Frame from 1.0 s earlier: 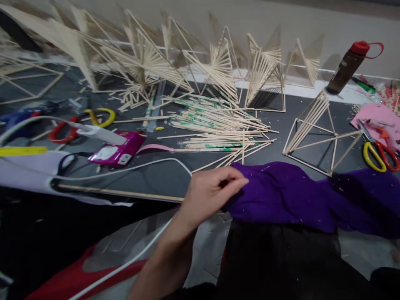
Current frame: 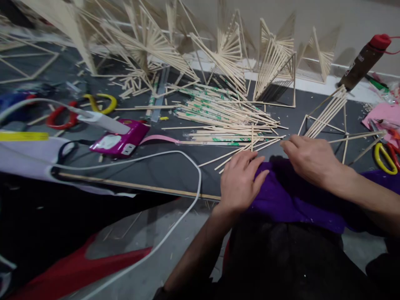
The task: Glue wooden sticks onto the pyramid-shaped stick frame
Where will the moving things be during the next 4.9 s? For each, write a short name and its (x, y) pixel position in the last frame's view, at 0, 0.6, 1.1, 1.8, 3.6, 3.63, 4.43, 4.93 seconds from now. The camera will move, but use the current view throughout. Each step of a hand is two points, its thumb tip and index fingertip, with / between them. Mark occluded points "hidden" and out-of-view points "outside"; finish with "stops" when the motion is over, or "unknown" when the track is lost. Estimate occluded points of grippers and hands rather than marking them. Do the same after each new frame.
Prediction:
wooden stick: hidden (267, 144) (284, 150) (343, 139) (304, 141) (303, 141) (271, 135) (278, 132)
left hand: (265, 169)/(263, 159) (266, 171)/(262, 161) (259, 161)/(256, 143) (309, 169)/(309, 173) (297, 184)/(293, 170) (297, 184)/(293, 170) (248, 151)/(243, 138) (251, 155)/(248, 148)
right hand: (290, 149)/(287, 153) (279, 138)/(278, 140) unknown

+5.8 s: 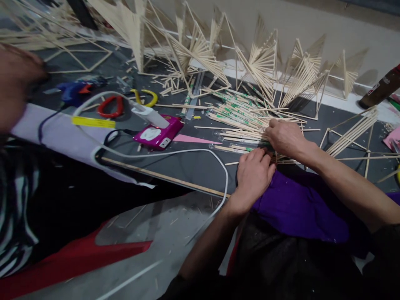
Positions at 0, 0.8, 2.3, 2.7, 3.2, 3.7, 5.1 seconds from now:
wooden stick: (213, 128) hidden (384, 143) (353, 143) (346, 143) (349, 141) (347, 140)
left hand: (272, 163)/(272, 156) (271, 164)/(272, 157) (345, 170)/(354, 171) (328, 165)/(338, 164) (323, 159)/(338, 162) stops

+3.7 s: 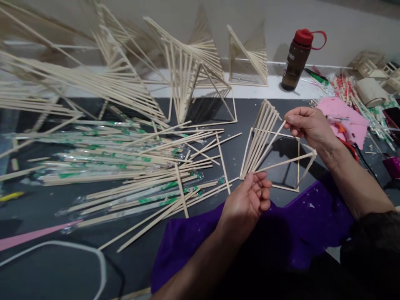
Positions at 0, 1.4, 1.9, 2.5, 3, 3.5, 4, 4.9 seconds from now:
right hand: (284, 118)/(286, 119) (283, 118)/(281, 119) (281, 119)/(276, 118) (281, 119)/(277, 118) (281, 118)/(278, 119) stops

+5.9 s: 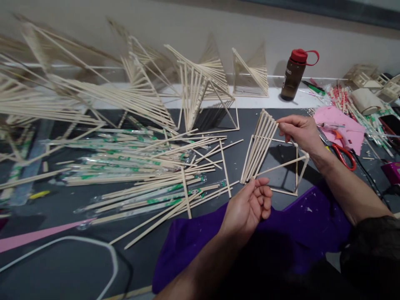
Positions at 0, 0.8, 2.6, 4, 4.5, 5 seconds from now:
yellow and red handled scissors: (338, 152) (338, 152) (338, 152) (338, 152) (338, 152) (328, 151)
wooden stick: (266, 150) (266, 151) (285, 166) (356, 285) (328, 211) (299, 188)
left hand: (255, 178)/(267, 182) (256, 179)/(265, 180) (256, 174)/(252, 179) (365, 298)/(344, 269) (334, 221)/(321, 218) (307, 194)/(299, 196)
right hand: (279, 126)/(275, 125) (278, 125)/(277, 127) (309, 157)/(303, 157) (356, 297)/outside (344, 178)/(336, 173) (336, 161)/(335, 151)

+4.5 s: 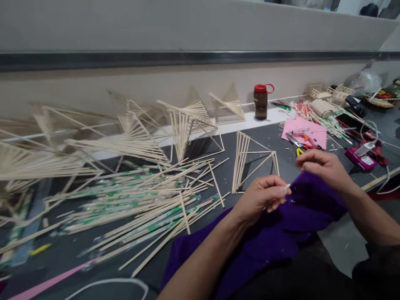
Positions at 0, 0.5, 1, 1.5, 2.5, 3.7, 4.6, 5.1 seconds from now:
yellow and red handled scissors: (299, 148) (300, 150) (307, 151) (305, 154) (320, 166) (314, 158) (292, 145) (266, 130)
wooden stick: (287, 187) (269, 180) (270, 178) (270, 178) (270, 178) (269, 177) (249, 163) (227, 121)
left hand: (289, 191)/(285, 195) (274, 181)/(272, 186) (274, 180)/(271, 184) (275, 180)/(271, 184) (275, 181)/(271, 184) (274, 180)/(270, 184) (255, 167)/(251, 171) (228, 124)/(228, 128)
right hand: (301, 164)/(297, 162) (308, 157)/(307, 148) (310, 158)/(307, 138) (306, 161)/(304, 147) (321, 169)/(320, 159) (312, 161)/(315, 152) unknown

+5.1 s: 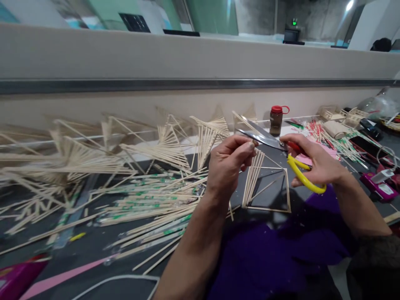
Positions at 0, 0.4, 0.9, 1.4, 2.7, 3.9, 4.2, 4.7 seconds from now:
yellow and red handled scissors: (285, 151) (278, 154) (277, 156) (279, 159) (284, 157) (278, 157) (279, 155) (283, 156)
wooden stick: (254, 142) (256, 143) (259, 145) (263, 148) (267, 147) (263, 148) (263, 146) (266, 144)
left hand: (254, 145)/(253, 149) (253, 149)/(253, 146) (256, 151)/(254, 152) (262, 154)/(263, 153) (265, 151)/(265, 154) (264, 151)/(259, 151) (264, 147)/(261, 145) (266, 149)/(263, 148)
right hand: (287, 187)/(279, 142) (278, 182)/(272, 148) (277, 186)/(269, 148) (284, 171)/(269, 148) (278, 180)/(272, 148) (283, 171)/(268, 147) (277, 171)/(280, 141) (277, 173)/(287, 156)

